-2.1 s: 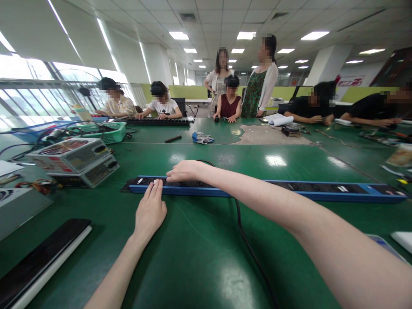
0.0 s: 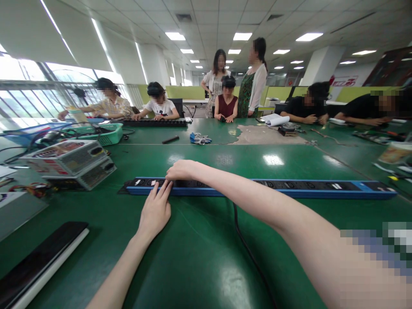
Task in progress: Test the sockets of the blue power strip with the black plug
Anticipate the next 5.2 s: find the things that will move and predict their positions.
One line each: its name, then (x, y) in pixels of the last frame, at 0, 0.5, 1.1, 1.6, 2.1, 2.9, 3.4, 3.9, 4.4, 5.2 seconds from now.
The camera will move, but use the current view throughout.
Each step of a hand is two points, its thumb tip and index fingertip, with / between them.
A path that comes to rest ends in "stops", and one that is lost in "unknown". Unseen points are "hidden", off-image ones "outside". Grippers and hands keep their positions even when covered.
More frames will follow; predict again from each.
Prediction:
black plug with power cord: (176, 177) (188, 177) (188, 178) (188, 179) (189, 178) (193, 158) (222, 165) (223, 180) (220, 184) (220, 186)
left hand: (168, 202)/(173, 182) (168, 202)/(174, 182) (175, 204)/(185, 184) (177, 204)/(188, 186) stops
right hand: (175, 180)/(174, 181) (187, 176)/(185, 178) (187, 182)/(185, 183) (187, 183)/(185, 184) (187, 183)/(186, 184) (196, 152)/(190, 153) (222, 164)/(221, 159) (220, 176)/(223, 176) (219, 181)/(221, 179) (218, 180)/(220, 178)

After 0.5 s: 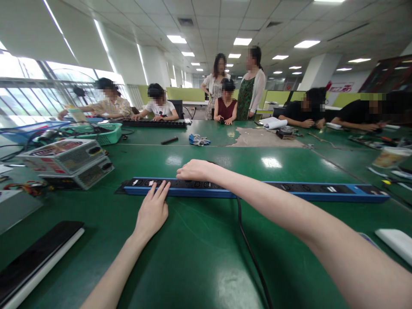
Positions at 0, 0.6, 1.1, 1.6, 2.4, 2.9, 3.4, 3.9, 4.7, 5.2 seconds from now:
black plug with power cord: (185, 177) (185, 179) (186, 179) (186, 178) (190, 158) (219, 165) (220, 181) (218, 184) stops
left hand: (165, 202)/(172, 181) (172, 204)/(182, 184) (174, 203)/(185, 186) stops
right hand: (185, 176)/(183, 178) (184, 182)/(182, 183) (185, 183)/(183, 184) (184, 183)/(183, 184) (194, 153)/(188, 153) (219, 165)/(219, 160) (217, 177)/(220, 177) (216, 181)/(218, 179) stops

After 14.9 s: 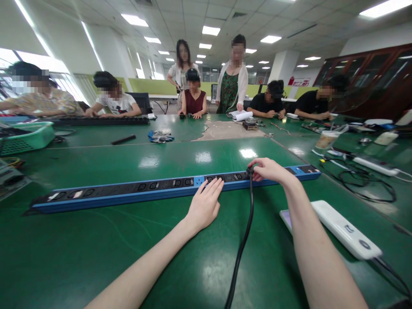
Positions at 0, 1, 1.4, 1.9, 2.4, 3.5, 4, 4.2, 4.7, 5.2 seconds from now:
right hand: (254, 170)/(248, 167) (250, 161)/(256, 170) (246, 163)/(251, 170) (242, 165)/(248, 170) (235, 156)/(242, 167) (242, 157)/(244, 163) (243, 157)/(244, 165) (240, 165)/(245, 166) (244, 166)/(249, 169) (243, 165)/(249, 170)

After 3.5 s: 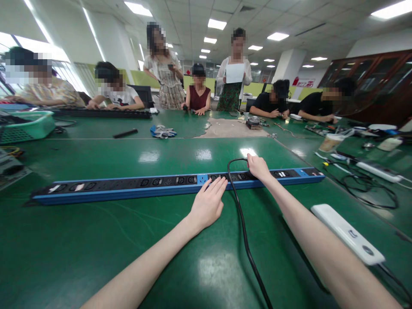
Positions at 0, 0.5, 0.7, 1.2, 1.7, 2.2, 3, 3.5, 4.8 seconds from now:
black plug with power cord: (253, 169) (253, 170) (252, 170) (252, 170) (253, 169) (252, 168) (277, 160) (274, 172) (272, 173)
right hand: (247, 157)/(249, 163) (248, 157)/(248, 165) (245, 165)/(250, 166) (249, 166)/(254, 169) (248, 165)/(254, 170) (248, 162)/(254, 168) (281, 159)/(275, 158) (276, 174)/(275, 169) (271, 175)/(273, 172)

